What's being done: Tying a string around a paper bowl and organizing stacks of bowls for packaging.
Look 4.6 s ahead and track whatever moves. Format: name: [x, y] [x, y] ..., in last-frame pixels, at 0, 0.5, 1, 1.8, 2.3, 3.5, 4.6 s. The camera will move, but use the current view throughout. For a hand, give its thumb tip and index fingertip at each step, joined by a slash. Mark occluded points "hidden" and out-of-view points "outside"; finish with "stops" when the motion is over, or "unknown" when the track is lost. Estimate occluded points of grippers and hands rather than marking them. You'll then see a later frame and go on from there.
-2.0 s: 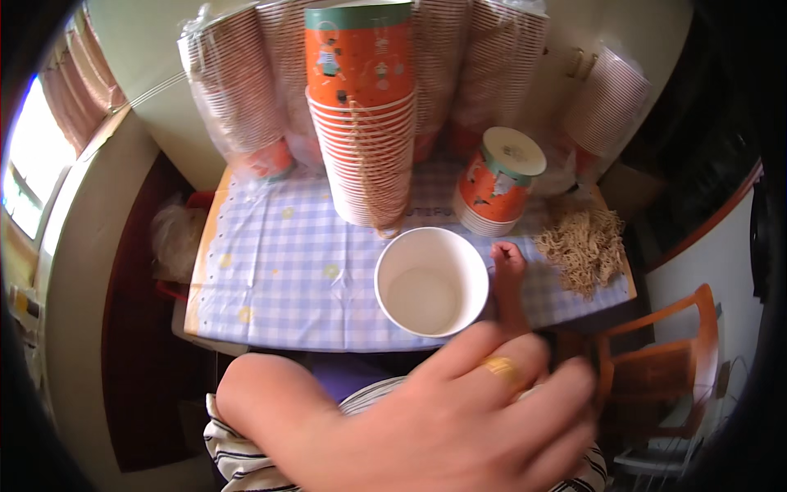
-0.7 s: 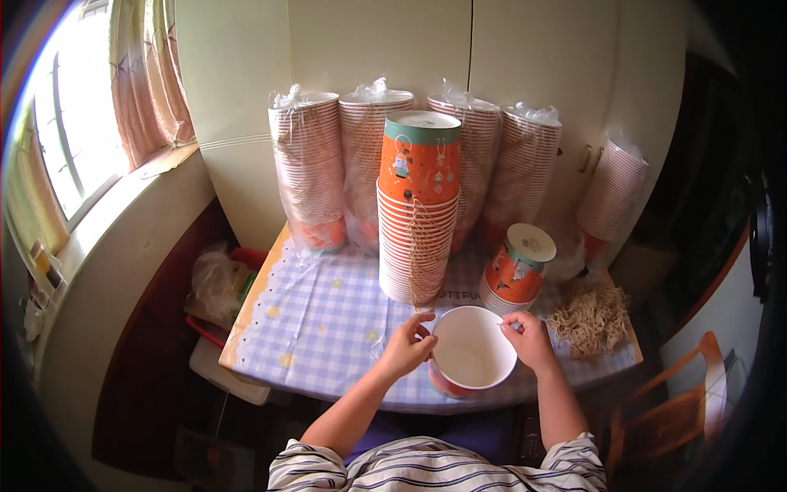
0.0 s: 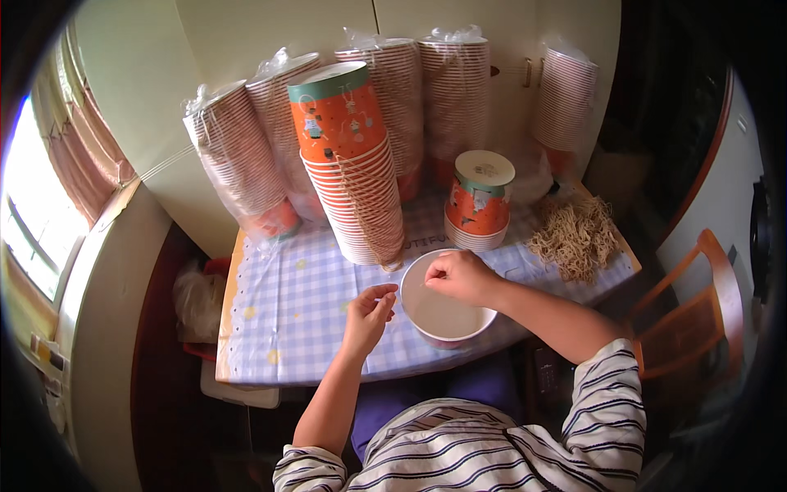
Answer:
piece of twine: [427, 285] [414, 284] [406, 285] [406, 314] [409, 330] [411, 330] [405, 326]
left hand: [393, 293]/[397, 288] [397, 293]/[399, 288] [397, 292]/[399, 286] [372, 325]/[378, 327] [400, 341]/[408, 342] [408, 346]/[404, 326] [411, 331]/[406, 331]
right hand: [431, 282]/[432, 278] [419, 285]/[420, 285] [413, 285]/[412, 286] [434, 339]/[435, 323] [414, 352]/[415, 347] [417, 343]/[419, 341] [418, 328]/[424, 326]

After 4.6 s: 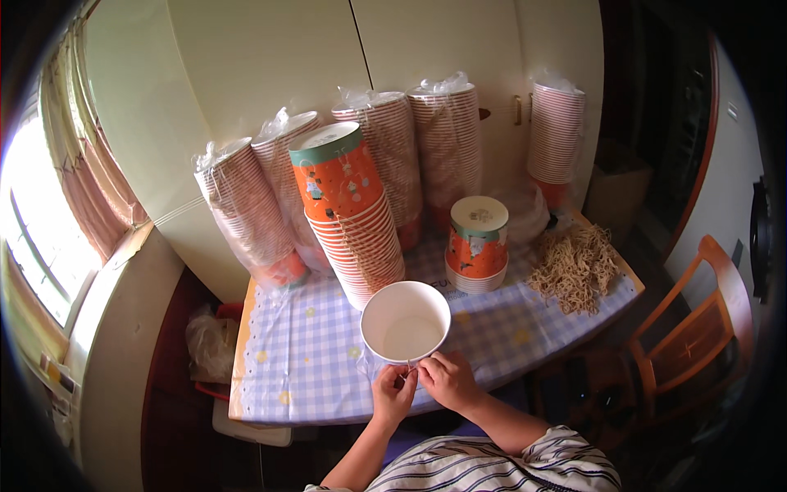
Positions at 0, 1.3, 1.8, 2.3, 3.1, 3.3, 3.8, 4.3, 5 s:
right hand: [420, 368]/[425, 366] [415, 365]/[411, 365] stops

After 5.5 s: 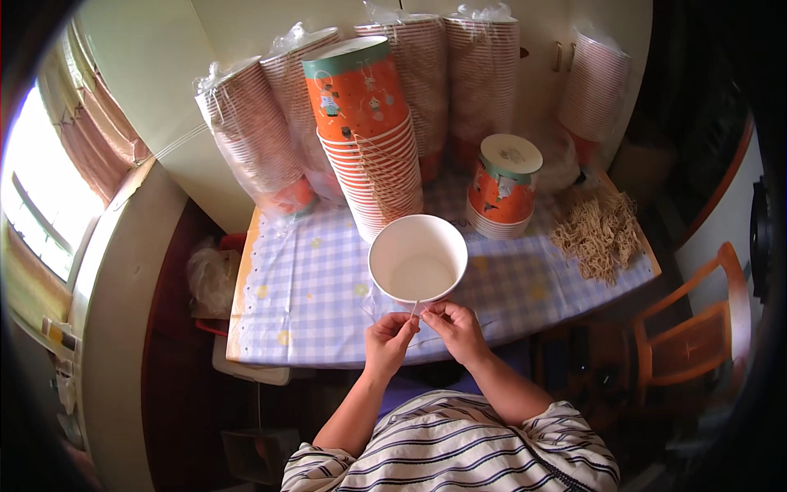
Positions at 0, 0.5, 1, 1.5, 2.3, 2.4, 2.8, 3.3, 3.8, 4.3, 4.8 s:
orange paper bowl with white inside: [418, 261] [418, 261] [418, 261] [418, 261] [418, 261] [418, 261] [418, 261] [418, 261] [418, 261] [418, 261] [463, 264]
piece of twine: [416, 311] [416, 311] [418, 313] [419, 314] [424, 314] [424, 314] [427, 318] [433, 318] [433, 320] [433, 312] [482, 325]
left hand: [414, 320]/[415, 318] [416, 320]/[419, 318] [406, 318]/[416, 319] [412, 321]/[419, 323] [420, 323]/[424, 325] [419, 324]/[423, 326] [423, 332]/[428, 334] [433, 339]/[435, 339] [434, 346]/[432, 344] [420, 322]/[413, 308] [472, 309]/[479, 297]
right hand: [425, 314]/[423, 313] [425, 316]/[421, 314] [429, 312]/[425, 312] [426, 316]/[423, 317] [428, 309]/[426, 311] [429, 310]/[427, 313] [428, 325]/[426, 324] [432, 311]/[428, 311] [428, 302]/[427, 302] [440, 302]/[437, 302] [490, 306]/[486, 305]

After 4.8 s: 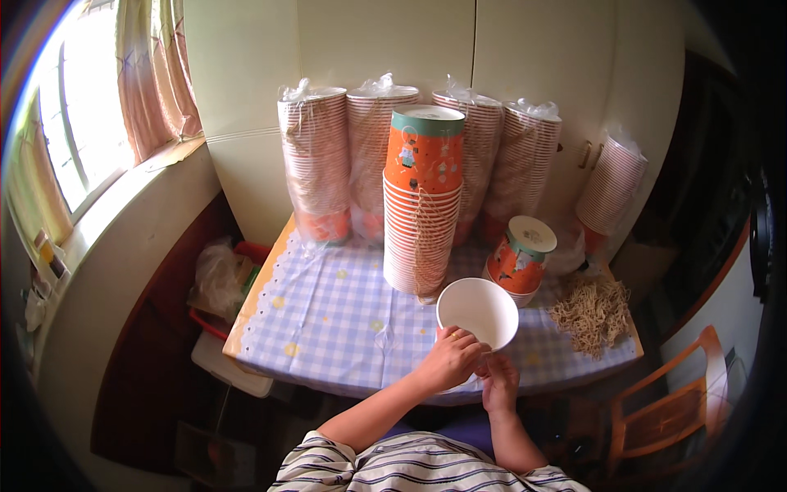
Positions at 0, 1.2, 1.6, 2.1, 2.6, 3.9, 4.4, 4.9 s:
piece of twine: [482, 373] hidden [468, 388] [477, 380] [456, 390] [480, 365] stops
left hand: [478, 356]/[486, 346] [490, 349]/[493, 337] [495, 346]/[492, 340] [488, 349]/[495, 337] [485, 350]/[494, 338] [355, 241]/[354, 237] [378, 209]/[391, 204] [379, 216]/[388, 211]
right hand: [492, 358]/[488, 356] [488, 347]/[484, 348] [490, 344]/[485, 344] [487, 345]/[485, 350] [485, 344]/[481, 351] [512, 237]/[505, 237] [460, 186]/[438, 214] [456, 186]/[428, 210]

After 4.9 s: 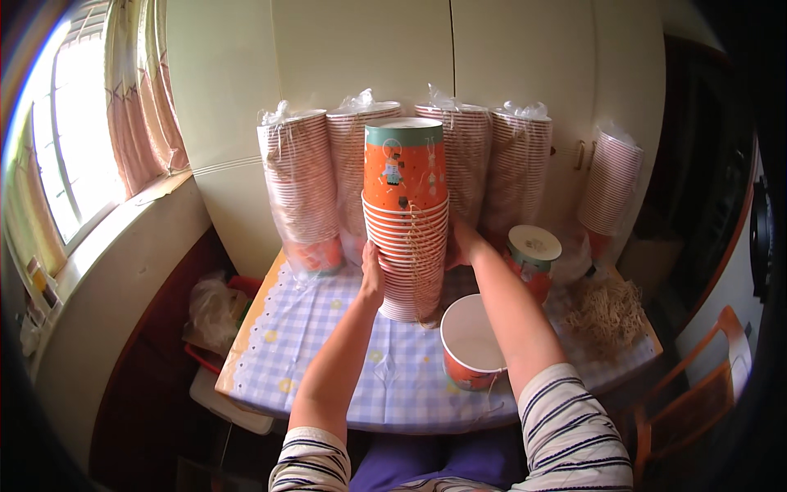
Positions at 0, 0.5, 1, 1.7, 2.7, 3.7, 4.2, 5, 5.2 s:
orange paper bowl with white inside: [473, 341] [473, 341] [473, 341] [473, 341] [482, 336] [487, 335] [488, 335] [485, 341] [484, 341]
left hand: [369, 241]/[379, 235] [356, 258]/[359, 254] [404, 372]/[403, 362] [408, 379]/[406, 372] [470, 371]/[479, 363] [483, 374]/[497, 359] [488, 381]/[503, 364] [493, 374]/[503, 359] [493, 374]/[503, 357]
right hand: [447, 202]/[420, 231] [464, 205]/[452, 219] [517, 360]/[518, 368] [484, 377]/[482, 374] [495, 374]/[490, 376] [487, 381]/[485, 381] [483, 379]/[480, 377] [490, 372]/[488, 374] [491, 372]/[489, 374]

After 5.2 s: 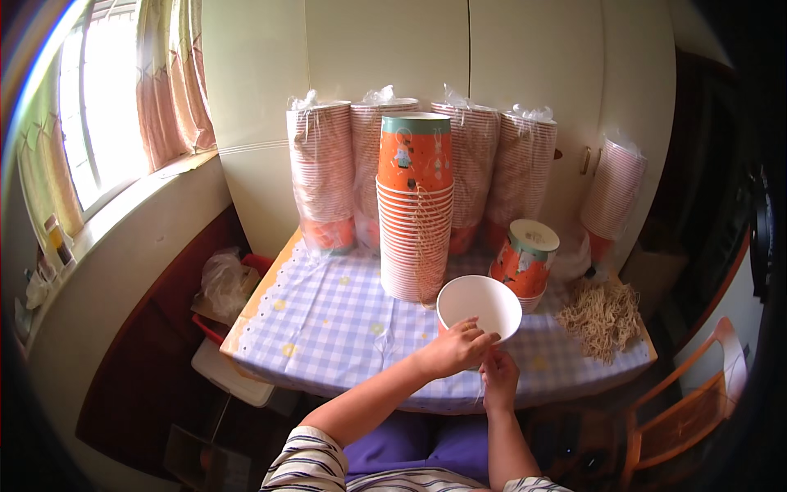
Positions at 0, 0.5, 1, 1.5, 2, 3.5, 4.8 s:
piece of twine: [482, 376] [481, 372] [487, 396] [473, 407] [509, 357] [438, 401] [501, 354]
left hand: [486, 353]/[496, 336] [470, 364]/[474, 347] [456, 407]/[463, 414] [418, 419]/[421, 427] [393, 389]/[406, 386] [429, 408]/[434, 414] [440, 324]/[436, 318]
right hand: [485, 353]/[483, 356] [491, 356]/[485, 358] [529, 346]/[518, 354] [539, 343]/[530, 350] [520, 357]/[525, 355] [442, 398]/[443, 392] [493, 319]/[497, 317]

